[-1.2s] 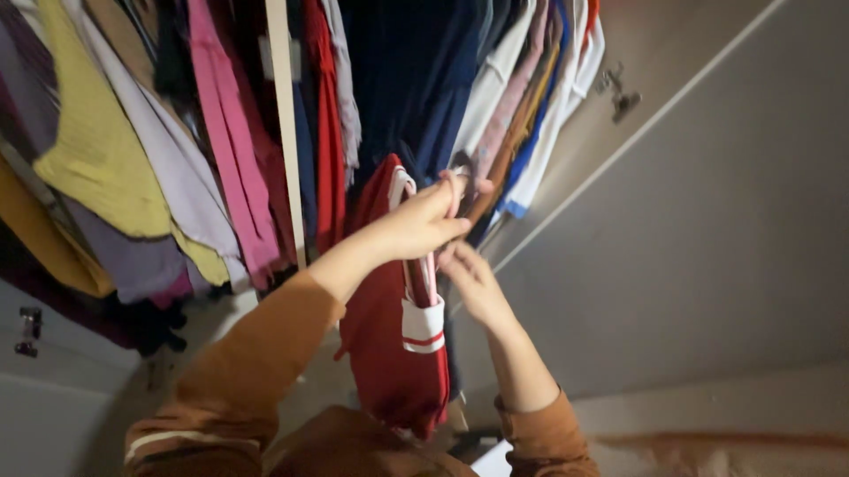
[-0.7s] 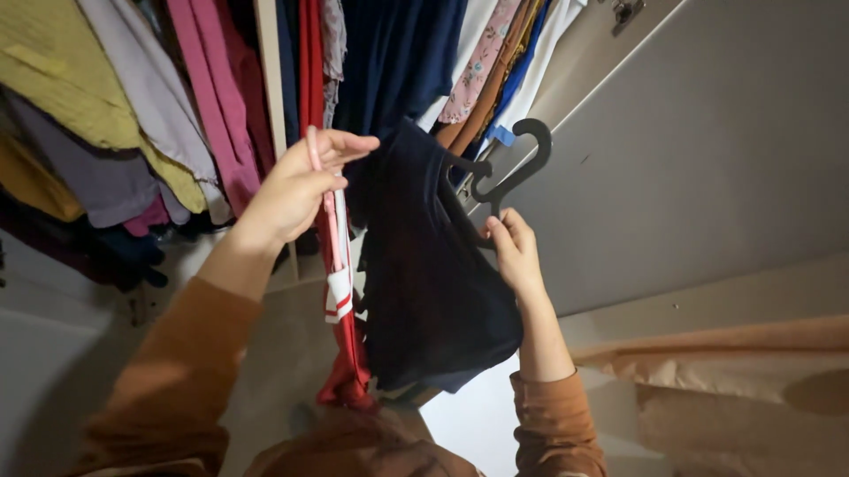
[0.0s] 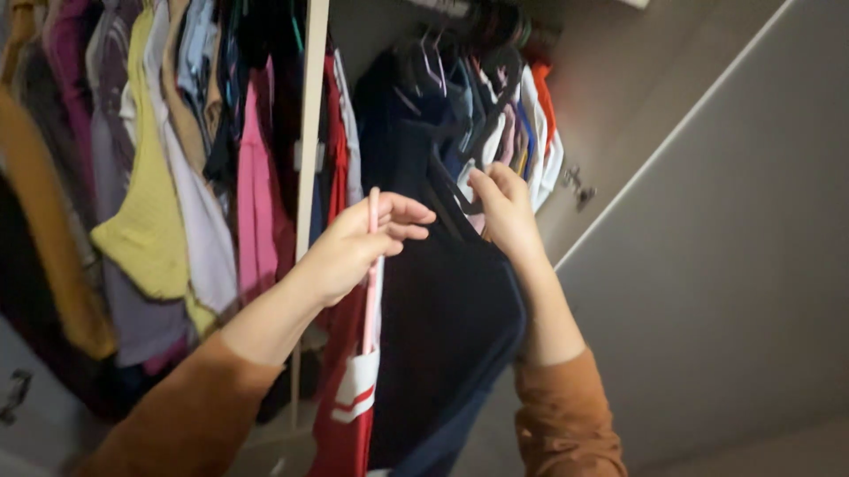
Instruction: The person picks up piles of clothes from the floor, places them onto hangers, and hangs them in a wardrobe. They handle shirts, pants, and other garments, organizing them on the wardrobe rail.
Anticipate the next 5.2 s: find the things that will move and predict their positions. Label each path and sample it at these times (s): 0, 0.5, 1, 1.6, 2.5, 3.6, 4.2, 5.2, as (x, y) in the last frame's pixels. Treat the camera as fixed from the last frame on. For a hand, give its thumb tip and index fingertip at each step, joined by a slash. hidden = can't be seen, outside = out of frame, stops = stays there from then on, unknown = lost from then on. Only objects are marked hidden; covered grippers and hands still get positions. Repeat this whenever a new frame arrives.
red shirt with white collar on pink hanger: (352, 384) (395, 230) (404, 237) (411, 297) (397, 155) (423, 154) (429, 174) (431, 104)
dark navy garment on black hanger: (444, 311) (405, 151) (398, 140) (398, 140) (398, 140) (398, 140) (430, 186) (402, 215)
bunch of white, floral and blue clothes on hangers: (520, 139) (520, 139) (520, 139) (520, 139) (520, 139) (506, 154) (499, 165) (491, 175)
left hand: (396, 247)/(427, 213) (406, 134)/(424, 102) (419, 136)/(429, 107) (387, 229)/(384, 210) (408, 127)/(390, 91) (408, 67)/(399, 36) (480, 55)/(467, 33) (533, 71)/(514, 45)
right hand: (474, 174)/(472, 188) (423, 42)/(427, 49) (434, 89)/(444, 69) (450, 255)/(446, 247) (432, 55)/(434, 55) (477, 88)/(496, 53) (504, 93)/(515, 65) (545, 90)/(553, 72)

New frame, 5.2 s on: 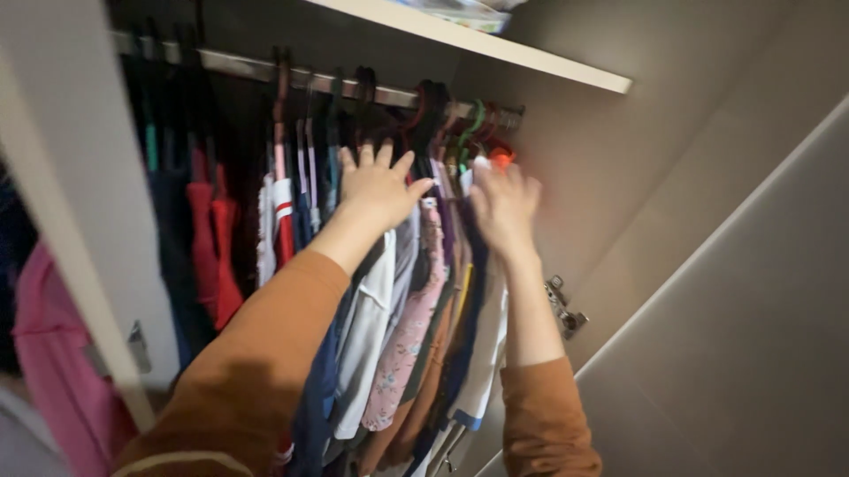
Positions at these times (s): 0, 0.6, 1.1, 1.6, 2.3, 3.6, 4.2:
red shirt with white collar on pink hanger: (283, 245) (249, 365) outside stops
bunch of white, floral and blue clothes on hangers: (418, 305) (424, 255) stops
left hand: (431, 182)/(404, 148) (223, 198)/(192, 173) outside outside outside outside unknown
right hand: (461, 199)/(468, 174) (215, 149)/(179, 118) (59, 60)/(64, 34) outside (32, 148)/(64, 134) outside/(14, 198) unknown

